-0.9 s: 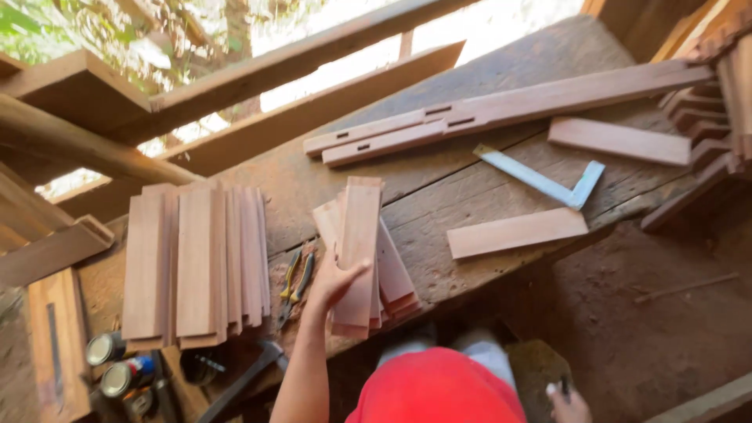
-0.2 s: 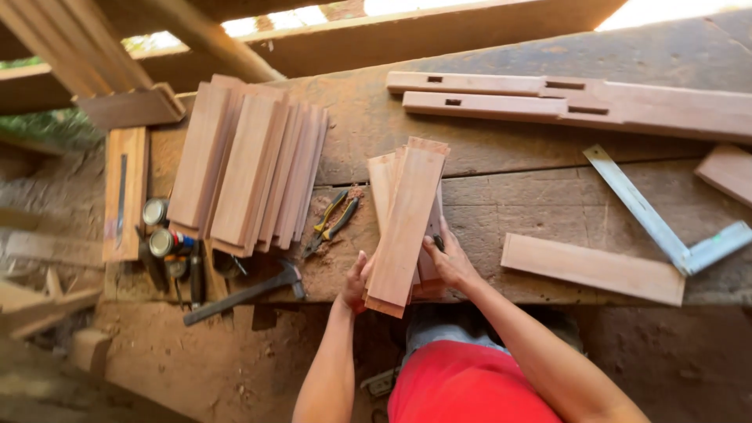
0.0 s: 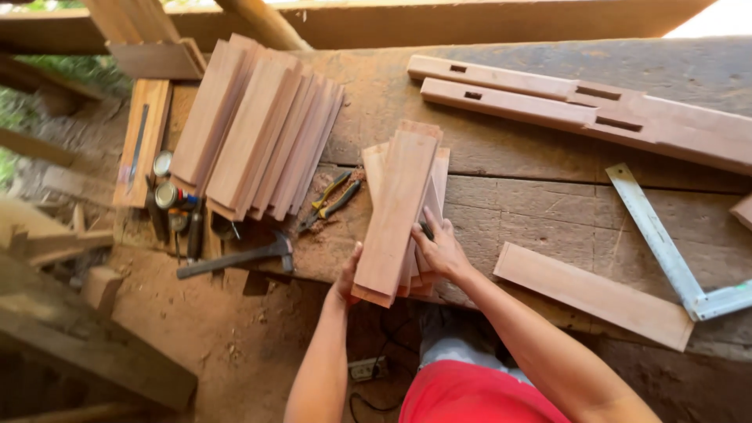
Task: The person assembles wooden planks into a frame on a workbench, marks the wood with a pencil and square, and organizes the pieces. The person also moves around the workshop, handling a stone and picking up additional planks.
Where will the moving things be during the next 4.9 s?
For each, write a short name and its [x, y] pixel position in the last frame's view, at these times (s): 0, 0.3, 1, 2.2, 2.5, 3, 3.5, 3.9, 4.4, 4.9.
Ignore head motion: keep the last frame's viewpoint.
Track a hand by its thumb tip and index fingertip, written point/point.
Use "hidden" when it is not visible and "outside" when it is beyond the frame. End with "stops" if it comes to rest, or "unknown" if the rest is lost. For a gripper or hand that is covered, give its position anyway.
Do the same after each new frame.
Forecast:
stack of short tenoned wooden planks: [396, 211] [385, 226] [392, 221] [393, 209] [393, 209] [388, 216] [395, 219] [393, 224] [392, 280] [392, 280]
black and silver pen: [425, 229] [430, 251] [493, 329] outside outside outside outside outside [594, 318] [601, 325]
left hand: [356, 246]/[380, 245] [342, 254]/[364, 256] [401, 232]/[357, 197] [402, 211]/[359, 186] [403, 211]/[358, 185] [401, 219]/[357, 193] [407, 225]/[362, 197] [408, 229]/[360, 197] [402, 323]/[403, 326] [441, 330]/[426, 318]
right hand: [413, 225]/[426, 210] [409, 253]/[424, 238] [486, 338]/[475, 333] outside outside outside outside outside [571, 301]/[582, 301] [586, 306]/[590, 307]

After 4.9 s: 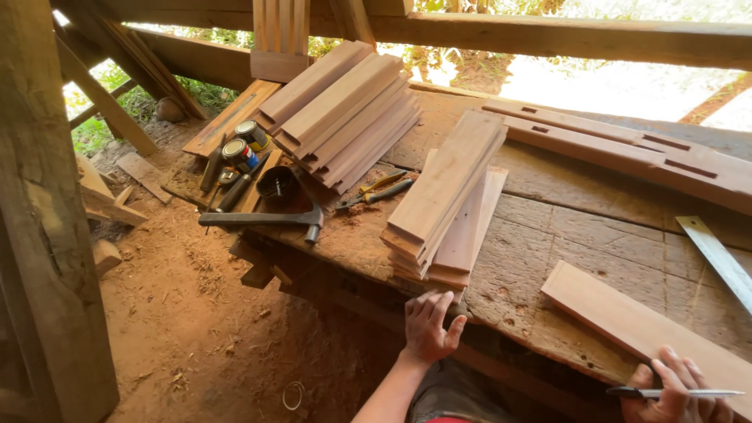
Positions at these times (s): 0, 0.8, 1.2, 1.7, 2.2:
black and silver pen: [673, 392] [659, 396] [655, 397] [649, 398] [660, 396]
left hand: [464, 315]/[452, 293] [442, 304]/[427, 288] [433, 299]/[422, 279] [435, 297]/[424, 273] [440, 291]/[425, 265]

